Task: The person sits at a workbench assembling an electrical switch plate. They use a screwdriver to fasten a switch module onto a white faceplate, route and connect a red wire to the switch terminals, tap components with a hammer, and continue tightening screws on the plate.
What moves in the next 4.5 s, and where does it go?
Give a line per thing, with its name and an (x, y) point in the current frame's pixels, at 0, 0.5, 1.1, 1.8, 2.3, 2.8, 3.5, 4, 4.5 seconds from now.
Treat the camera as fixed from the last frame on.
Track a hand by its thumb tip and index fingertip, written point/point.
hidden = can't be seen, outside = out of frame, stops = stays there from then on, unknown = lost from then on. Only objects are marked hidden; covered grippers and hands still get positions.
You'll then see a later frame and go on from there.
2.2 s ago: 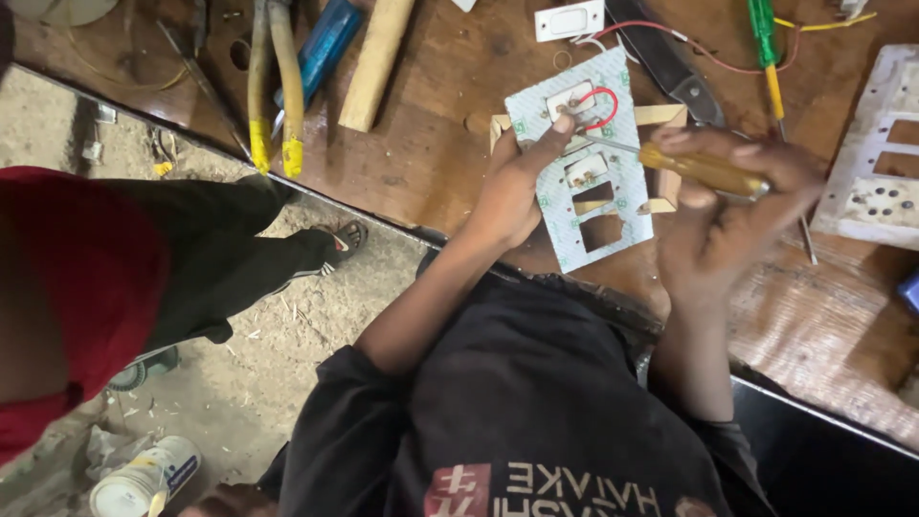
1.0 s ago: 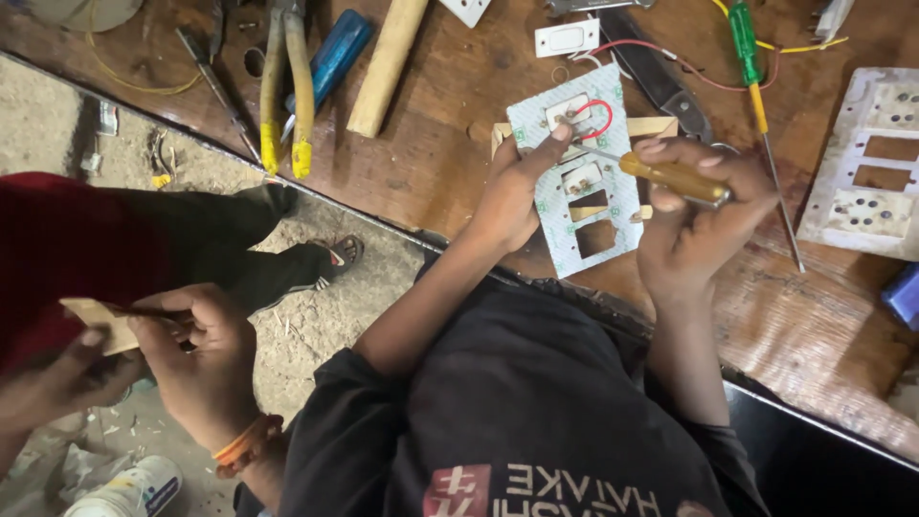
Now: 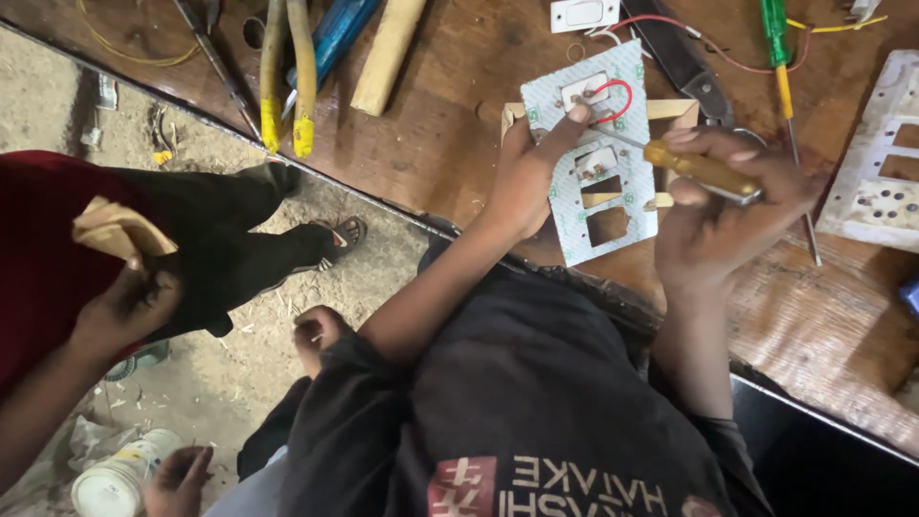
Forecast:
white switch faceplate with red wire: (595, 154) (604, 152) (598, 165) (600, 160) (600, 161) (601, 163) (605, 175) (612, 190) (601, 192)
yellow-handled screwdriver: (678, 161) (670, 138) (645, 153) (678, 135) (686, 158) (757, 180) (761, 165) (764, 155) (756, 177)
left hand: (578, 111)/(596, 102) (595, 112)/(610, 110) (592, 118)/(603, 111) (591, 115)/(605, 108) (595, 115)/(606, 109) (595, 125)/(608, 114) (598, 124)/(605, 107) (618, 155)/(625, 129) (619, 151)/(621, 97)
right hand: (692, 157)/(741, 155) (665, 146)/(722, 126) (653, 152)/(698, 120) (689, 151)/(737, 100) (702, 176)/(757, 108) (769, 178)/(836, 136) (672, 129)/(676, 122) (765, 127)/(817, 77) (799, 182)/(868, 156)

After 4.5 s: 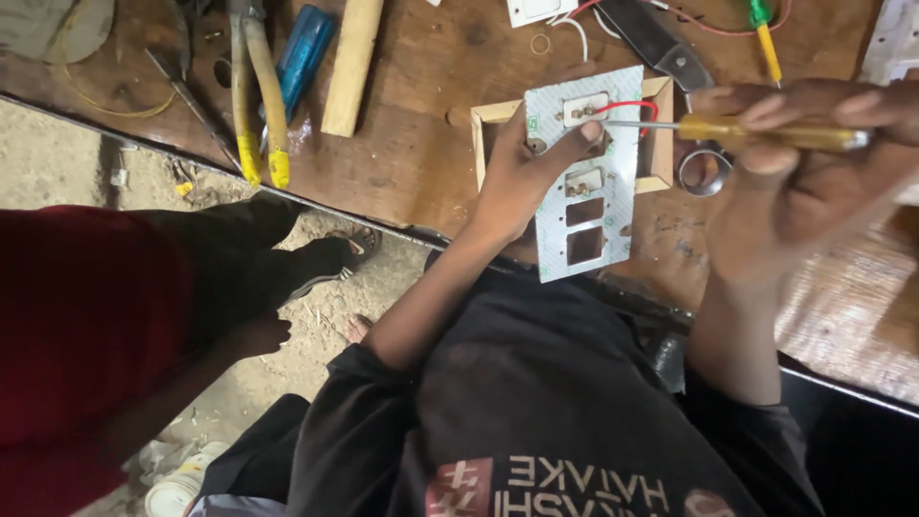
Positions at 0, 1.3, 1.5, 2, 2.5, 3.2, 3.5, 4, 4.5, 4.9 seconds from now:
white switch faceplate with red wire: (583, 172) (567, 121) (570, 104) (579, 92) (588, 101) (569, 98) (567, 86) (576, 105) (576, 104) (570, 92)
yellow-handled screwdriver: (732, 131) (710, 139) (742, 140) (769, 125) (714, 96) (653, 80) (649, 79) hidden hidden hidden
left hand: (593, 127)/(589, 71) (550, 68)/(554, 47) (525, 58)/(541, 29) (536, 66)/(537, 15) (573, 97)/outside (591, 151)/(574, 61) (576, 139)/(570, 71) (589, 150)/(592, 116) (591, 156)/(590, 104) (588, 144)/(584, 82)
right hand: (777, 129)/(850, 88) (699, 139)/(740, 115) (739, 141)/(785, 116) (741, 133)/(732, 132) (681, 99)/(711, 53) (632, 87)/(642, 63) (630, 92)/(649, 68) (647, 104)/(649, 75) (628, 100)/(652, 90) (640, 108)/(664, 78)

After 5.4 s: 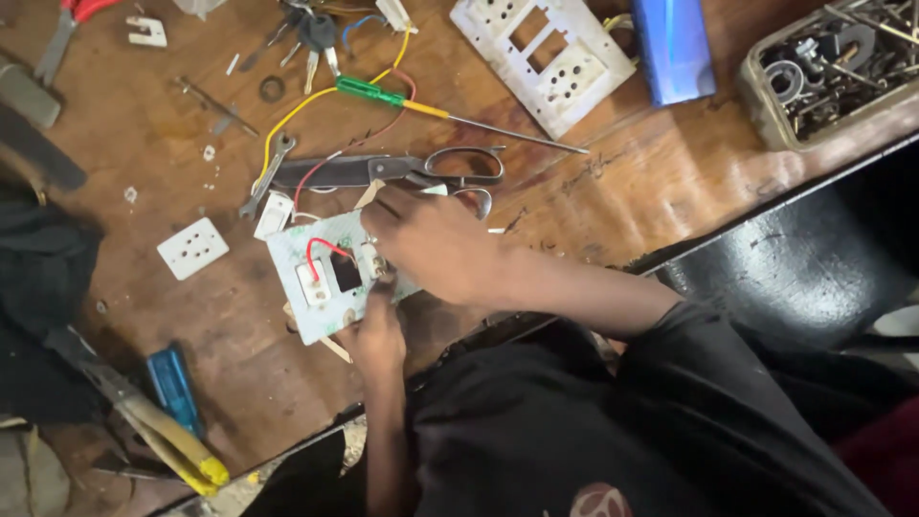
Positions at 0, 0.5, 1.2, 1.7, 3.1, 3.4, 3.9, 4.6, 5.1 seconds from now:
yellow-handled screwdriver: hidden (362, 256) (369, 237) (374, 223) (403, 201) (394, 230) (388, 227) (394, 208) (399, 192)
left hand: (387, 284)/(348, 257) (357, 281)/(342, 269) (357, 276)/(347, 262) (357, 279)/(350, 267) (354, 275)/(334, 256) (352, 270)/(327, 253) (356, 265)/(337, 252) (349, 273)/(327, 256) (350, 275)/(330, 256)
right hand: (390, 251)/(382, 229) (368, 268)/(374, 240) (362, 256)/(360, 237) (364, 241)/(356, 227) (387, 246)/(353, 254) (387, 253)/(360, 247) (371, 239)/(364, 231) (392, 246)/(366, 244) (378, 235)/(360, 244)

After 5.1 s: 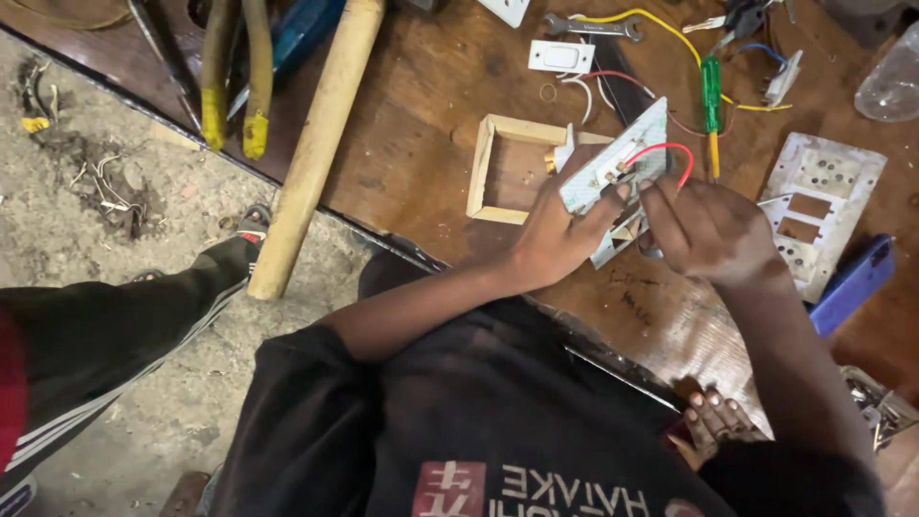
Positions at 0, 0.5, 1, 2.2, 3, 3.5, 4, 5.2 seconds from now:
yellow-handled screwdriver: (754, 207) (768, 180) hidden (701, 201) (699, 204) (667, 237) (705, 206) (678, 208)
right hand: (664, 194)/(652, 182) (674, 196)/(657, 176) (667, 173)/(662, 177) (652, 184)/(657, 180) (666, 183)/(668, 185) (652, 203)/(665, 189) (670, 187)/(662, 195) (650, 193)/(658, 188)

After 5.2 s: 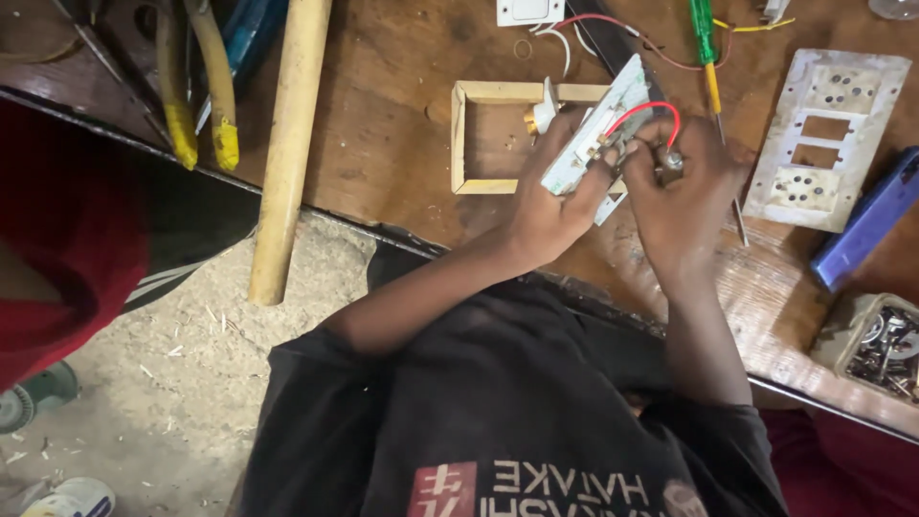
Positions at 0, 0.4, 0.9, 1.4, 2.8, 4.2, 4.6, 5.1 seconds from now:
yellow-handled screwdriver: (671, 161) (665, 174) (654, 184) (667, 162) (659, 179) (672, 176) (669, 178) (671, 184)
right hand: (639, 149)/(647, 143) (635, 151)/(643, 145) (638, 159)/(638, 147) (633, 146)/(645, 138) (636, 147)/(645, 120) (632, 147)/(656, 130) (636, 152)/(662, 125) (630, 151)/(667, 126)

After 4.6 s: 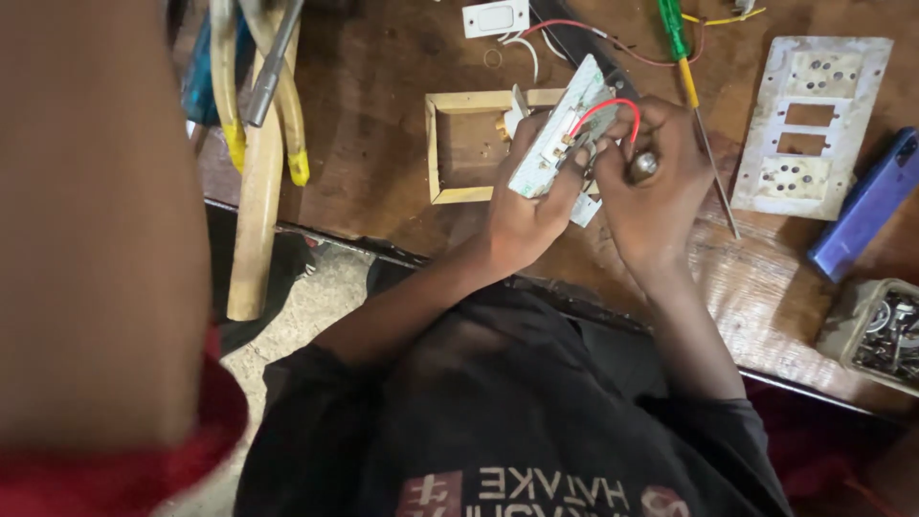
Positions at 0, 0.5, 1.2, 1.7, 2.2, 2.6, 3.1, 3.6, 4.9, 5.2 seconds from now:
white switch faceplate with red wire: (566, 135) (565, 128) (543, 123) (543, 145) (513, 148) (515, 161) (520, 130) (564, 122) (572, 144) (574, 145)
yellow-handled screwdriver: (645, 165) (647, 171) (709, 121) (612, 177) (663, 198) (699, 212) hidden hidden (648, 134) (642, 138)
left hand: (579, 157)/(575, 122) (578, 148)/(578, 116) (553, 152)/(555, 130) (557, 158)/(547, 130) (529, 166)/(525, 139) (549, 181)/(530, 133) (550, 154)/(541, 124) (572, 129)/(571, 101) (575, 162)/(569, 128) (584, 160)/(584, 136)
right hand: (610, 144)/(631, 114) (605, 143)/(635, 115) (613, 155)/(570, 131) (593, 148)/(612, 121) (598, 161)/(605, 109) (606, 199)/(616, 166) (612, 159)/(618, 117) (618, 130)/(613, 107) (614, 125)/(634, 122) (617, 131)/(642, 123)

